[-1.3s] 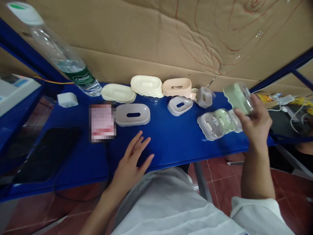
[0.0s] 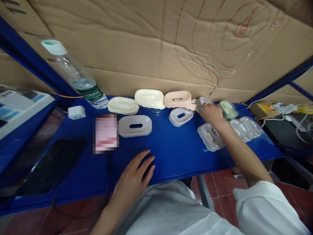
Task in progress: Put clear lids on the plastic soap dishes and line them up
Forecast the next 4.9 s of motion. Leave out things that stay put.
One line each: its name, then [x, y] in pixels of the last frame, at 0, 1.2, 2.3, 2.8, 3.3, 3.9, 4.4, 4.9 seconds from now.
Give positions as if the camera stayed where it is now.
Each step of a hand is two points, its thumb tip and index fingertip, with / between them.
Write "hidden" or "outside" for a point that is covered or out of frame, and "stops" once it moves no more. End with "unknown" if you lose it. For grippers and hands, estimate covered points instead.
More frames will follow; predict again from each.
gray soap dish: [204, 106] [203, 108] [156, 150] [158, 151] [159, 152] [156, 157] [156, 158] [168, 156]
clear lid with sticker: hidden hidden [201, 108] [201, 108] [203, 105] [155, 155] [157, 155] [169, 153]
left hand: [152, 166]/[155, 157] [152, 166]/[155, 158] [150, 165]/[151, 156] [152, 167]/[155, 159] [152, 167]/[153, 155] [152, 167]/[146, 146] [152, 168]/[151, 148] [154, 169]/[154, 151]
right hand: [200, 113]/[203, 107] [206, 112]/[207, 114] [170, 161]/[159, 160] [195, 121]/[190, 114] [199, 110]/[202, 98] [157, 167]/[149, 148] [156, 171]/[149, 151] [176, 164]/[169, 148]

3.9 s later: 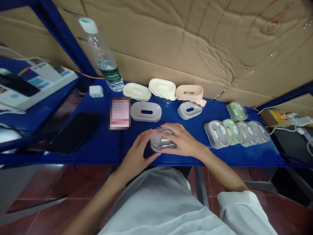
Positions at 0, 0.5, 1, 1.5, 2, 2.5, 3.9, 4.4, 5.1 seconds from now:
gray soap dish: [164, 140] [165, 142] [176, 141] [220, 104] [221, 107] stops
clear lid with sticker: [163, 139] [164, 140] [176, 139] [221, 102] [222, 106] stops
peach slotted soap tray: [189, 93] [189, 93] [189, 93] [189, 93] [188, 92] [172, 109] [183, 115] [163, 127] [168, 120]
cream soap dish base: [162, 86] [162, 86] [162, 86] [162, 86] [162, 86] [162, 86] [162, 119] [162, 131] hidden
left hand: [158, 150]/[155, 130] [157, 152]/[159, 133] [159, 152]/[161, 136] [157, 150]/[161, 144] [157, 148]/[161, 143] [154, 145]/[154, 131] [156, 132]/[161, 129] [150, 136]/[159, 128] [160, 130]/[164, 126]
right hand: [162, 151]/[157, 133] [160, 155]/[157, 136] [179, 151]/[175, 135] [218, 102]/[221, 99] [191, 103]/[189, 91] [175, 122]/[173, 115] [184, 121]/[183, 121] [165, 138]/[158, 135] [179, 121]/[175, 114]

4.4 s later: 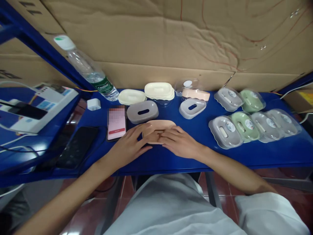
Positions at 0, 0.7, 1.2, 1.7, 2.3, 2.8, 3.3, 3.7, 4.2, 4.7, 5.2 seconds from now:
peach slotted soap tray: [159, 132] [164, 123] [164, 127] [165, 127] [169, 131] [164, 123] [165, 124] [163, 124] [163, 125] [182, 101] [243, 92]
clear lid with sticker: hidden hidden [186, 97] [184, 103] [180, 103] [164, 121] [164, 122] [163, 122] [163, 123] [184, 99] [245, 89]
left hand: [148, 144]/[155, 135] [158, 136]/[161, 130] [156, 135]/[161, 132] [157, 137]/[162, 126] [157, 138]/[161, 126] [157, 133]/[156, 112] [157, 135]/[157, 114] [156, 134]/[157, 113] [155, 134]/[157, 112] [155, 134]/[155, 111] [157, 139]/[164, 135]
right hand: [163, 144]/[155, 141] [176, 123]/[172, 116] [187, 112]/[189, 100] [183, 114]/[182, 107] [183, 114]/[180, 101] [168, 135]/[160, 133] [167, 136]/[160, 130] [171, 138]/[163, 122] [170, 138]/[162, 124] [191, 122]/[189, 99] [235, 101]/[253, 86]

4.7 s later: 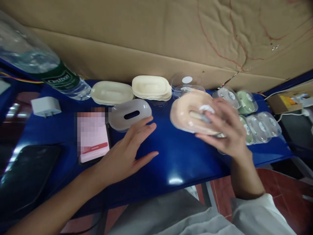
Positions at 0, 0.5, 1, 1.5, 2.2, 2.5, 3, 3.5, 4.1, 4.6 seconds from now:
peach slotted soap tray: [194, 114] [242, 94] stops
clear lid with sticker: [198, 112] [244, 92] stops
gray slotted soap tray: [130, 114] [130, 114] [130, 114] [130, 115] [143, 125] [130, 109] [134, 108] [151, 129] [156, 135] [157, 134]
cream soap dish base: [151, 86] [151, 86] [151, 86] [151, 86] [151, 86] [151, 86] [153, 115] [158, 143] hidden hidden
left hand: [154, 150]/[157, 126] [155, 155]/[163, 147] [155, 154]/[162, 148] [143, 135]/[147, 125] [143, 138]/[149, 130] [133, 128]/[137, 117] [132, 132]/[136, 120] [150, 143]/[154, 137] [149, 145]/[153, 144] [147, 146]/[152, 146]
right hand: [198, 135]/[205, 113] [232, 103]/[250, 88] [184, 127]/[185, 117] [188, 121]/[190, 112] [184, 124]/[182, 113] [167, 107]/[166, 93] [164, 127]/[162, 122] [178, 143]/[176, 138] [192, 114]/[188, 102] [185, 116]/[176, 108]

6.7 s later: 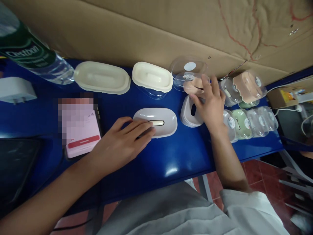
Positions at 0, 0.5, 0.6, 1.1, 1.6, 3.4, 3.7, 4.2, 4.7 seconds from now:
gray slotted soap tray: [156, 123] [156, 124] [157, 123] [156, 120] [155, 119] [260, 123] [252, 120] stops
clear lid with sticker: [191, 82] [191, 86] [181, 94] [156, 116] [155, 116] [266, 121] [257, 118] stops
gray slotted soap tray: [192, 111] [192, 111] [192, 111] [192, 111] [192, 111] [192, 111] [192, 111] [158, 120] [155, 119]
left hand: [147, 136]/[154, 133] [146, 136]/[157, 125] [145, 134]/[154, 116] [146, 132]/[150, 111] [145, 132]/[148, 113] [153, 141]/[161, 131] [153, 142]/[158, 138] [147, 137]/[161, 125] [143, 132]/[153, 127]
right hand: [192, 95]/[200, 76] [194, 102]/[203, 85] [187, 111]/[193, 92] [164, 133]/[165, 113] [165, 133]/[162, 107] [251, 139]/[272, 111] [248, 133]/[286, 108] [173, 139]/[164, 140] [181, 113]/[173, 105]

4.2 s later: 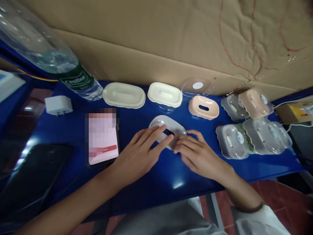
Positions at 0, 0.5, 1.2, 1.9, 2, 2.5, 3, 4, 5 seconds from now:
gray slotted soap tray: [168, 132] [165, 131] [156, 119] [161, 136] [161, 137] [163, 136] [163, 136] [161, 136] [165, 139]
cream soap dish base: [165, 95] [165, 95] [166, 134] hidden hidden hidden hidden hidden hidden
clear lid with sticker: [166, 108] [166, 108] [166, 108] [166, 108] [166, 108] [166, 108] [166, 108] [168, 102] [166, 136]
peach slotted soap tray: [203, 108] [203, 108] [203, 108] [203, 108] [203, 108] [202, 107] [197, 116] [206, 116] [206, 116]
left hand: [158, 147]/[171, 137] [155, 143]/[164, 139] [153, 136]/[156, 131] [162, 150]/[165, 145] [159, 149]/[165, 146] [161, 149]/[165, 144] [159, 149]/[167, 134] [154, 151]/[153, 115] [157, 151]/[156, 116]
right hand: [182, 151]/[174, 152] [190, 127]/[182, 119] [180, 140]/[176, 136] [177, 152]/[173, 140] [178, 148]/[173, 140] [191, 126]/[199, 109] [193, 126]/[190, 119] [172, 115]/[174, 102] [174, 154]/[169, 138]

